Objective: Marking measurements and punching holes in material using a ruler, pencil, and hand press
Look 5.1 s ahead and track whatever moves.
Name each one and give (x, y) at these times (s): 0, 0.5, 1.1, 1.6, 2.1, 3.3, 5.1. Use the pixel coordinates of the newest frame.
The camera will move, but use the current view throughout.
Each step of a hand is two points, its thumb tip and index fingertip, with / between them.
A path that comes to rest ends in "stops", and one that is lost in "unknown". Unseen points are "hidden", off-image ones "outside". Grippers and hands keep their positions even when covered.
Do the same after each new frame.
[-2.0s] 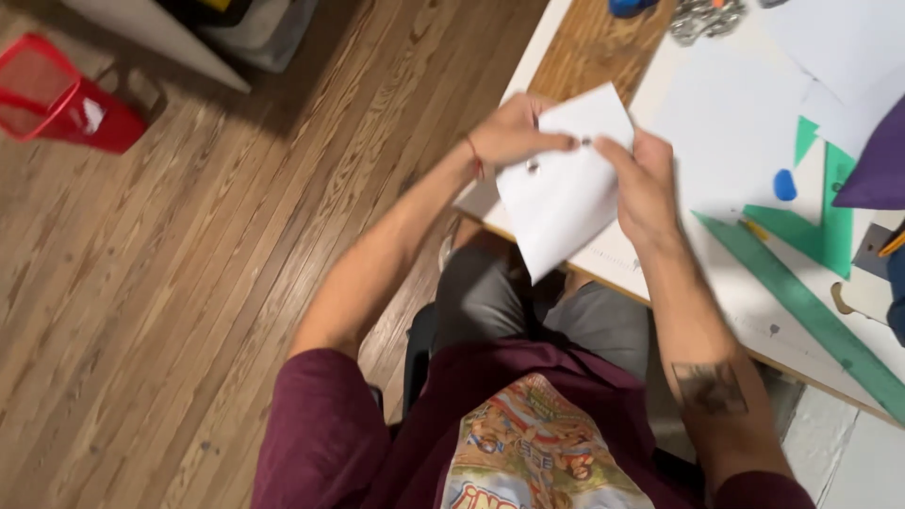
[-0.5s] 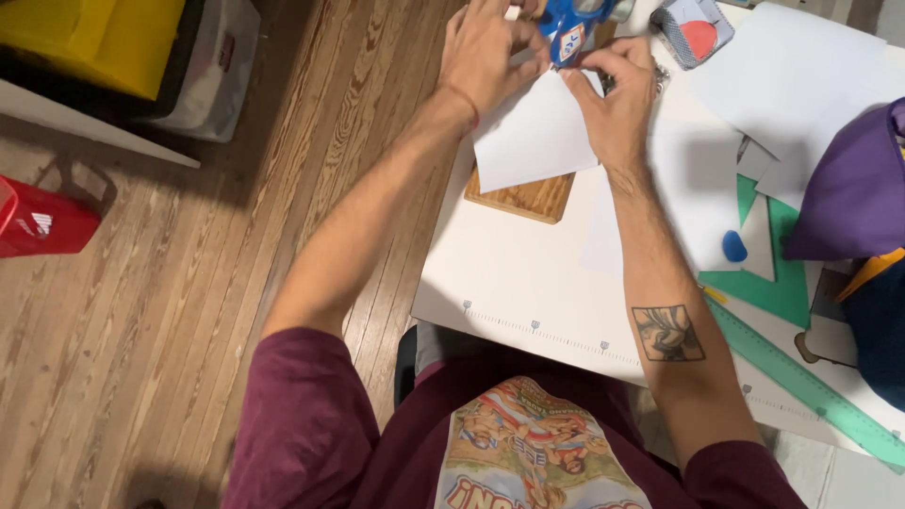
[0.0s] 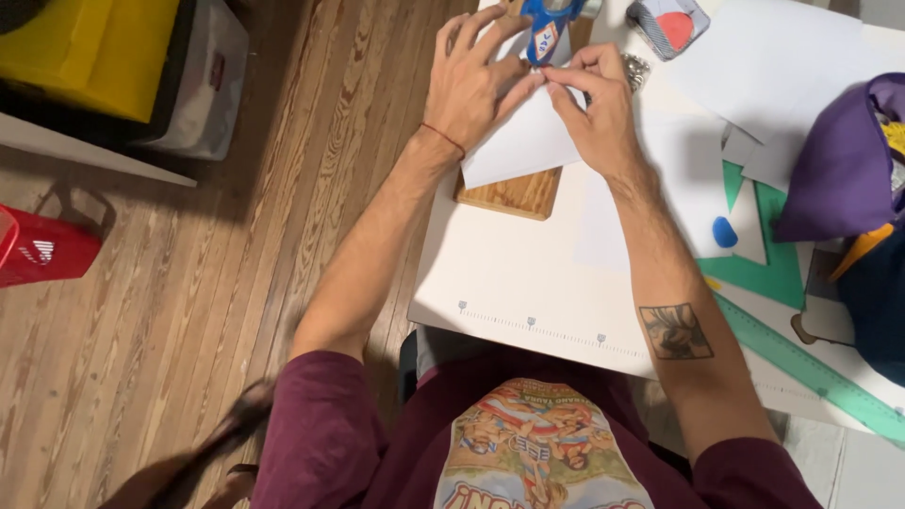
white sheet with eyelets: (523, 136) (535, 123) (532, 125) (534, 121) (534, 120) (508, 130) (518, 128)
small metal eyelet: hidden hidden hidden (608, 102) (617, 84) (533, 70) hidden
right hand: (553, 83)/(544, 69) (612, 116)/(610, 104) (596, 115)/(603, 102) (612, 104)/(608, 106) (619, 87)/(619, 88) (536, 71)/(535, 67) (567, 82)/(558, 54)

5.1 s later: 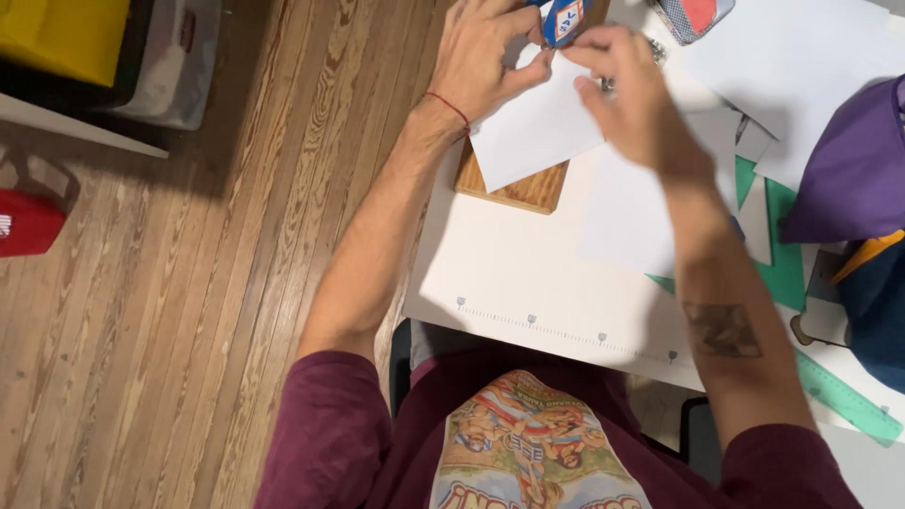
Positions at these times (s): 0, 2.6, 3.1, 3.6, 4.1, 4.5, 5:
white sheet with eyelets: (534, 124) (499, 89) (499, 89) (498, 114) (499, 193) (482, 272) (485, 277)
blue hand press with lever: (564, 18) outside outside outside (554, 15) stops
small metal eyelet: hidden hidden hidden (536, 64) (530, 165) (502, 303) (500, 310)
right hand: (584, 70)/(577, 39) (700, 213)/(661, 199) (755, 45)/(726, 41) unknown

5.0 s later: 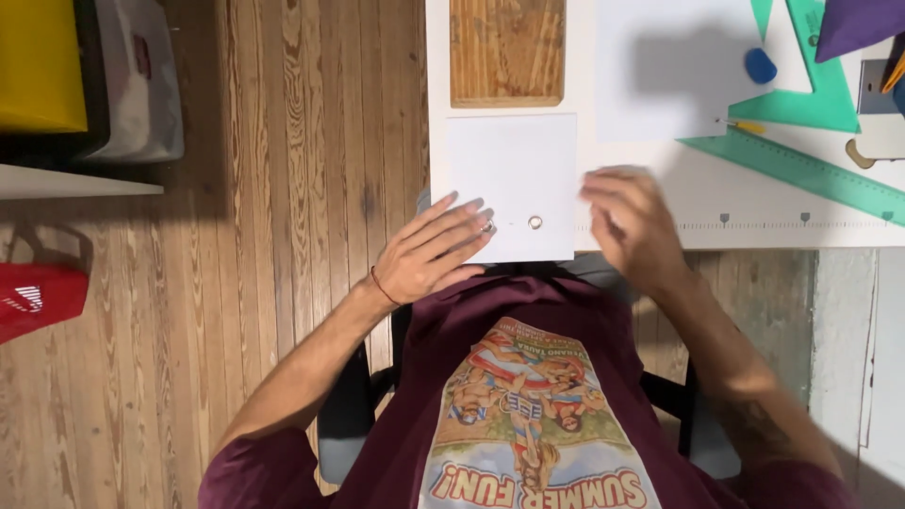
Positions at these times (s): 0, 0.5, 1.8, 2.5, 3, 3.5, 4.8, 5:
white sheet with eyelets: (512, 181) (539, 202) outside outside outside stops
plain white sheet: (662, 71) (662, 71) (662, 71) (662, 71) (662, 71) (652, 67) (591, 153) (564, 192)
blue tailor's chalk: (761, 66) (761, 66) (761, 66) (761, 66) (761, 66) (761, 66) (762, 84) (791, 158)
small metal eyelet: (534, 222) (560, 238) (895, 320) hidden hidden hidden hidden hidden
left hand: (491, 268)/(495, 238) (484, 281)/(503, 263) (606, 274)/(635, 241) (625, 267)/(646, 249) (632, 266)/(646, 228) (634, 47)/outside (526, 187)/(519, 154) (497, 227)/(492, 198)
right hand: (586, 211)/(575, 193) (581, 227)/(586, 180) outside outside outside outside (757, 87)/(752, 73) (777, 157)/(788, 154)

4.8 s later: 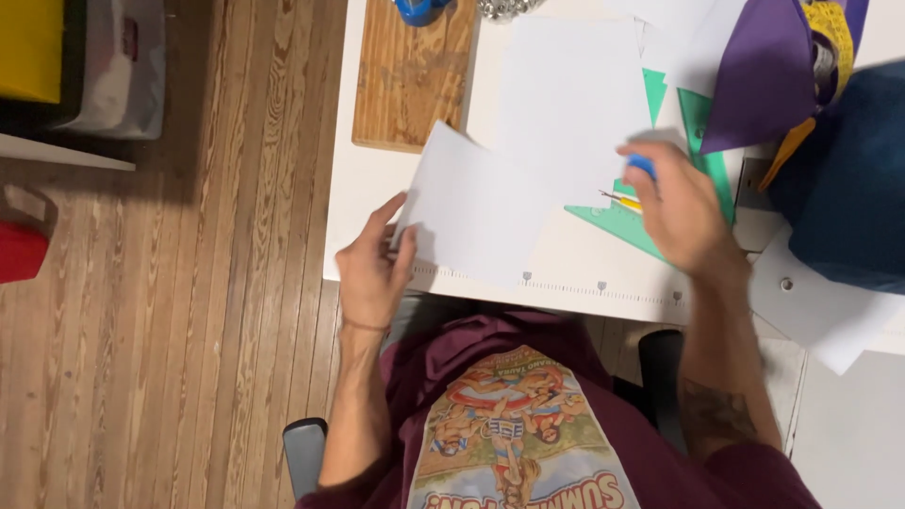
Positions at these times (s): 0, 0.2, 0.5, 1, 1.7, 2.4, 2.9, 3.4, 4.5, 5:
plain white sheet: (474, 209) (449, 241) (423, 242) (406, 243) (411, 232) (414, 227) (416, 231) (407, 230) (415, 228) (422, 229)
long green ruler: (629, 229) (629, 229) (655, 277) (629, 297) (592, 282) (581, 257) (585, 263) (537, 259) (496, 259) (518, 264)
blue tailor's chalk: (641, 167) (669, 237) (615, 293) (591, 321) (546, 297) (571, 291) (584, 282) (468, 241) (483, 246) (504, 217)
left hand: (408, 232)/(405, 200) (381, 265)/(378, 238) (381, 254)/(368, 241) (440, 284)/(428, 256) (472, 306)/(468, 274) (475, 305)/(474, 275) (475, 302)/(472, 274) (462, 304)/(465, 273) (451, 298)/(459, 272) (454, 303)/(463, 274)
right hand: (625, 171)/(624, 157) (646, 237)/(662, 234) (592, 294)/(611, 285) (548, 312)/(579, 316) (504, 282)/(536, 286) (515, 279)/(554, 283) (557, 281)/(563, 274) (455, 247)/(449, 223) (461, 245)/(461, 244) (486, 209)/(473, 203)

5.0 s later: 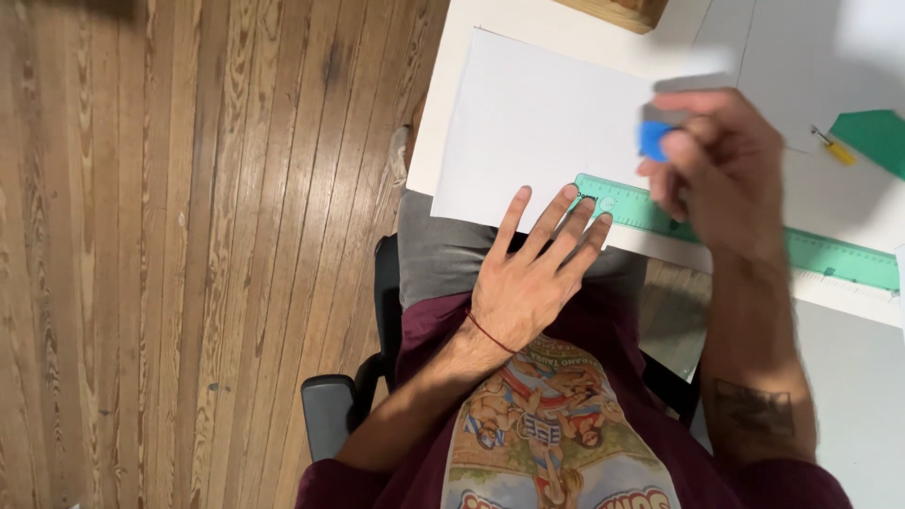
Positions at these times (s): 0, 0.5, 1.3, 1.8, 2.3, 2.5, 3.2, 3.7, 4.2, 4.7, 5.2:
plain white sheet: (544, 139) (545, 135) (583, 186) (660, 127) (673, 118) stops
long green ruler: (785, 247) (756, 244) (757, 248) (796, 248) (783, 252) (784, 249) (757, 251) stops
blue tailor's chalk: (655, 140) (691, 266) (695, 300) (723, 284) (703, 279) (706, 284) (795, 298) stops
left hand: (576, 249)/(606, 218) (566, 261)/(561, 193) (557, 250)/(566, 244) (599, 99)/(692, 124) (607, 156)/(655, 135) (631, 271)/(663, 221) (603, 266)/(626, 223) (604, 257)/(627, 221) stops
right hand: (667, 132)/(658, 119) (699, 270)/(697, 249) (699, 308)/(689, 293) (728, 297)/(718, 276) (703, 285)/(702, 272) (709, 289)/(705, 273) (807, 306)/(800, 284) (809, 307)/(802, 291) (809, 305)/(800, 282) stops

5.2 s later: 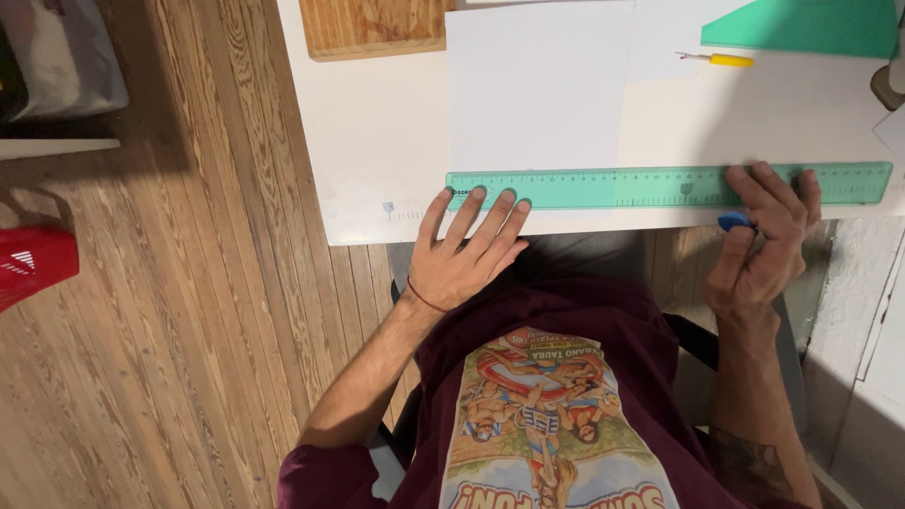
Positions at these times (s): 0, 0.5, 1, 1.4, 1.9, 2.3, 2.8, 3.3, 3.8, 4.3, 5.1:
long green ruler: (669, 187) (668, 187) (668, 189) (659, 188) (634, 188) (628, 186) (627, 187) (634, 188) (633, 185) (640, 184) (641, 187)
blue tailor's chalk: (734, 221) (733, 222) (733, 224) (662, 161) (583, 165) (579, 165) (582, 165) (609, 144) (582, 163) (602, 150) (509, 161)
left hand: (532, 238)/(524, 203) (531, 237)/(525, 204) (530, 238)/(525, 204) (529, 236)/(524, 203) (523, 222)/(529, 194) (505, 218)/(527, 192) (506, 215)/(526, 192) (502, 217)/(528, 192) stops
right hand: (746, 227)/(738, 201) (745, 233)/(741, 212) (745, 230)/(739, 210) (651, 170)/(653, 156) (584, 165)/(576, 163) (586, 164)/(574, 161) (591, 161)/(578, 161) (600, 147)/(592, 140) (589, 160)/(579, 160) (596, 148)/(586, 146) (504, 157)/(504, 155)

